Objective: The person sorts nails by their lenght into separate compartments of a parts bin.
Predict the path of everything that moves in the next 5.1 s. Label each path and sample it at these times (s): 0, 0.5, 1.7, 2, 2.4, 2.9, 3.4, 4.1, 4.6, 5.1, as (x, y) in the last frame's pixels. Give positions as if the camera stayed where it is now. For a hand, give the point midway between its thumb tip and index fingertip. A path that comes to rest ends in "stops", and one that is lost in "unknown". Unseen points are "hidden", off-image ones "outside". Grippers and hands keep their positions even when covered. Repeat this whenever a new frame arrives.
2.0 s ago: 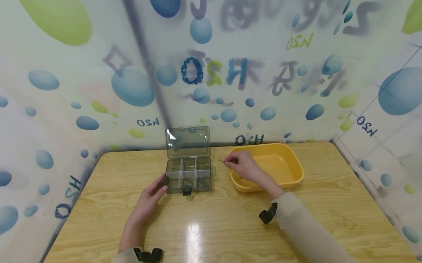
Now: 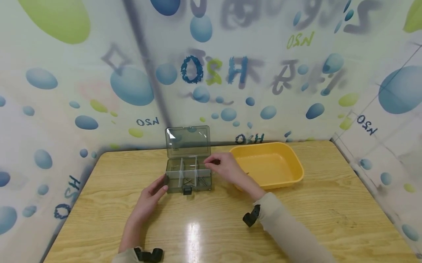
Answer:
small dark nail: (247, 174) (247, 174) (247, 174) (247, 174) (244, 174) (242, 175) (242, 168) (237, 163) (226, 166) (212, 168)
right hand: (201, 164) (225, 160) (239, 167) (240, 169) (242, 173) (239, 176) (240, 170) (235, 165) (225, 168) (211, 170)

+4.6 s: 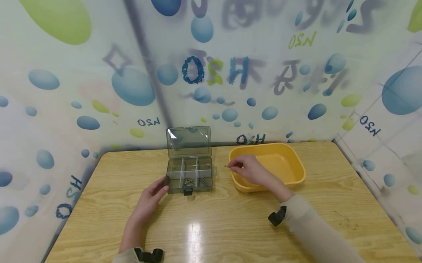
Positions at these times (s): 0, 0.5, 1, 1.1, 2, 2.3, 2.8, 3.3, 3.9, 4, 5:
small dark nail: (227, 167) (213, 169) (195, 171) (192, 171) (187, 172) hidden hidden hidden hidden hidden hidden
left hand: (164, 181) (164, 181) (163, 181) (163, 181) (163, 181) (164, 181) (162, 180) (159, 176) (159, 143) (160, 138) (166, 133)
right hand: (226, 169) (212, 170) (195, 173) (192, 174) (187, 172) (189, 171) (196, 164) (205, 156) (212, 134) (210, 134) (203, 136)

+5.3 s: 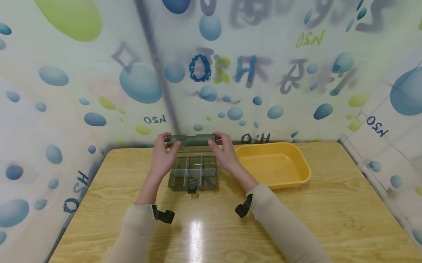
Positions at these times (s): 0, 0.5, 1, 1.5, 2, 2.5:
left hand: (171, 138) (171, 151) (176, 165) (175, 169) stops
right hand: (207, 137) (201, 152) (203, 167) (202, 175) (195, 181) (193, 179)

